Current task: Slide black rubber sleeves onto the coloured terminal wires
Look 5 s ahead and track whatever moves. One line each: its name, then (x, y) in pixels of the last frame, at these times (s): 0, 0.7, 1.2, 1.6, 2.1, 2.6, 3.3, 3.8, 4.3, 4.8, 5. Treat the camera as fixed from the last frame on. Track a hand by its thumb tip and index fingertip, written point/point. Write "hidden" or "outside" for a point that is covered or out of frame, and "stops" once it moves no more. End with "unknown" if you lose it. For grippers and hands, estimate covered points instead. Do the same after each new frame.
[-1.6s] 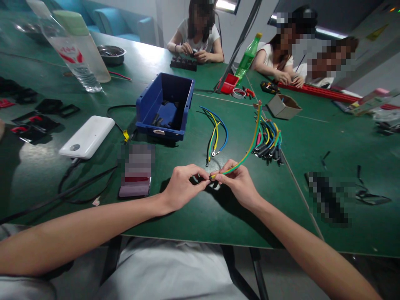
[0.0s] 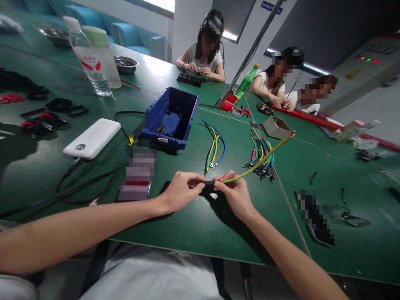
yellow-green terminal wire: (258, 164) (288, 142) (276, 152) (271, 152) (278, 153) (278, 153) hidden hidden hidden hidden hidden
black rubber sleeve: (209, 183) (243, 164) (260, 167) (261, 168) hidden hidden hidden hidden hidden hidden hidden
yellow-green terminal wire: (211, 147) (211, 147) (211, 155) (200, 155) (213, 163) (237, 159) (243, 155) (246, 157) (250, 157) (255, 166) (258, 165)
black rubber sleeve: hidden hidden hidden hidden hidden hidden hidden (179, 124) (203, 174) (200, 191) (202, 195)
left hand: (205, 186)/(209, 184) (208, 194)/(213, 179) (202, 186)/(204, 186) (197, 178)/(199, 185) (207, 193)/(201, 201) (209, 204)/(209, 205) (173, 137)/(176, 133) (181, 129)/(181, 124) (204, 180)/(199, 176) (202, 196)/(201, 194) (200, 198)/(205, 199)
right hand: (214, 184)/(223, 184) (251, 160)/(260, 147) (269, 163)/(273, 159) (268, 164)/(271, 160) (221, 170)/(210, 170) (215, 174)/(215, 179) (223, 171)/(221, 176) (226, 171)/(223, 175) (225, 167)/(224, 170) (225, 168)/(231, 167) (223, 168)/(229, 167)

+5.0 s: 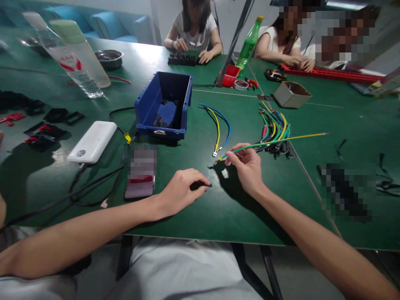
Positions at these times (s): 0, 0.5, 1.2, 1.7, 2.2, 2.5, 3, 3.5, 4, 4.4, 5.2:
yellow-green terminal wire: (269, 142) (245, 136) (251, 142) (250, 144) (249, 148) (247, 148) (245, 150) (244, 151) (242, 155) (244, 153) (249, 153)
black rubber sleeve: (207, 184) (203, 174) (199, 170) (200, 169) (201, 171) (201, 173) (202, 172) (202, 173) (203, 172) stops
left hand: (206, 187)/(210, 187) (204, 178)/(210, 175) (202, 173)/(204, 170) (202, 173)/(204, 170) (202, 174)/(205, 171) (203, 175)/(206, 174) (202, 175)/(206, 174) (203, 176)/(205, 174) (203, 177)/(205, 174) (205, 179)/(206, 174) (205, 176)/(204, 170)
right hand: (227, 153)/(234, 151) (225, 154)/(230, 155) (224, 158)/(230, 157) (223, 160)/(230, 160) (220, 163)/(227, 163) (218, 165)/(226, 164) (218, 164)/(225, 164) (217, 166)/(225, 164) (219, 166)/(221, 167) stops

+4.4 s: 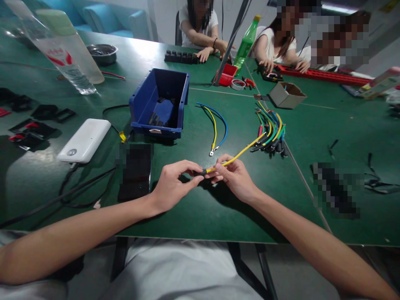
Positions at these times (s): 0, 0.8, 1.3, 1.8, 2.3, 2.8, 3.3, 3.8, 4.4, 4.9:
yellow-green terminal wire: (241, 152) (246, 152) (246, 152) (245, 153) (247, 152) (251, 149) (254, 150) (253, 146) (251, 142) (250, 144)
right hand: (215, 165)/(218, 166) (215, 166)/(218, 166) (214, 167)/(216, 168) (213, 169)/(215, 169) (212, 168)/(214, 169) (213, 168)/(215, 168) (212, 169)/(215, 170) (209, 174)/(216, 163) stops

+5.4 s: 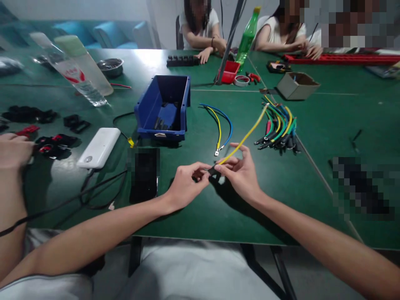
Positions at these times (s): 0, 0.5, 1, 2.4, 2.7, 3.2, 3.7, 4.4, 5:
yellow-green terminal wire: (244, 139) (288, 86) (300, 91) (282, 115) stops
black rubber sleeve: (212, 170) (248, 143) (283, 138) hidden hidden hidden hidden hidden hidden
blue terminal wire: (229, 121) (229, 121) (229, 121) (229, 121) (234, 120) (242, 119) (239, 122) (238, 133) (244, 141)
black rubber sleeve: hidden hidden hidden hidden hidden (173, 108) (210, 162) (200, 162) (200, 166)
left hand: (209, 176)/(213, 170) (174, 115)/(172, 109) (174, 123)/(173, 122) (173, 124)/(177, 122) (175, 123)/(175, 125) (177, 111)/(171, 107) (215, 165)/(214, 164) (206, 166)/(205, 163) (207, 168)/(209, 165)
right hand: (215, 166)/(228, 147) (247, 142)/(269, 112) (283, 132)/(297, 110) (232, 140)/(232, 139) (225, 141)/(226, 139) (232, 138)/(232, 139) (232, 141)/(229, 133) (231, 157)/(223, 157) (220, 162)/(217, 162)

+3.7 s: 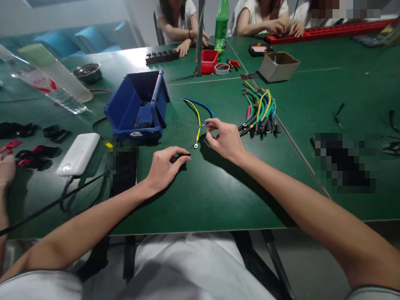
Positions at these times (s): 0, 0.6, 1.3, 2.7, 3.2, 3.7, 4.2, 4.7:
blue terminal wire: (209, 110) (179, 122) (193, 129) (196, 133) (202, 133) (189, 121) (216, 125) (244, 84)
black rubber sleeve: (185, 155) (173, 156) (173, 160) (183, 160) (182, 157) (177, 145) (187, 154) (221, 121)
left hand: (190, 157)/(190, 156) (179, 159)/(178, 156) (180, 161)/(180, 158) (182, 163)/(190, 159) (182, 160)/(184, 156) (171, 151)/(172, 148) (182, 159)/(183, 161) (203, 145)/(198, 130)
right hand: (208, 131)/(204, 123) (201, 147)/(191, 147) (193, 154)/(191, 154) (187, 164)/(197, 162) (189, 160)/(197, 161) (194, 155)/(198, 158) (189, 149)/(197, 144) (222, 112)/(224, 101)

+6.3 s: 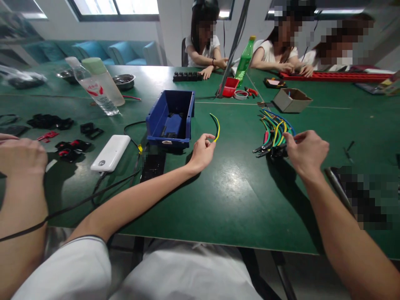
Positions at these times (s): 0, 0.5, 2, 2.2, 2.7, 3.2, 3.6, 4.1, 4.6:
yellow-green terminal wire: (218, 129) (247, 126) (243, 140) (243, 140) (243, 139) (253, 139) (262, 140) (268, 140) (273, 142)
black rubber sleeve: hidden hidden (178, 123) (179, 126) (180, 127) (201, 153) (208, 173) (204, 174) (207, 172)
left hand: (214, 143)/(216, 140) (234, 163)/(238, 165) (178, 127)/(180, 122) (178, 129)/(182, 125) (181, 131)/(183, 126) (206, 159)/(200, 148) (212, 178)/(215, 169) (211, 177)/(208, 171) (210, 175)/(205, 173)
right hand: (283, 136)/(290, 140) (233, 147)/(232, 146) (235, 150)/(236, 151) (235, 150)/(237, 151) (234, 148)/(237, 150) (241, 149)/(244, 151) (239, 154)/(244, 156) (234, 162)/(240, 162) (233, 163)/(239, 165)

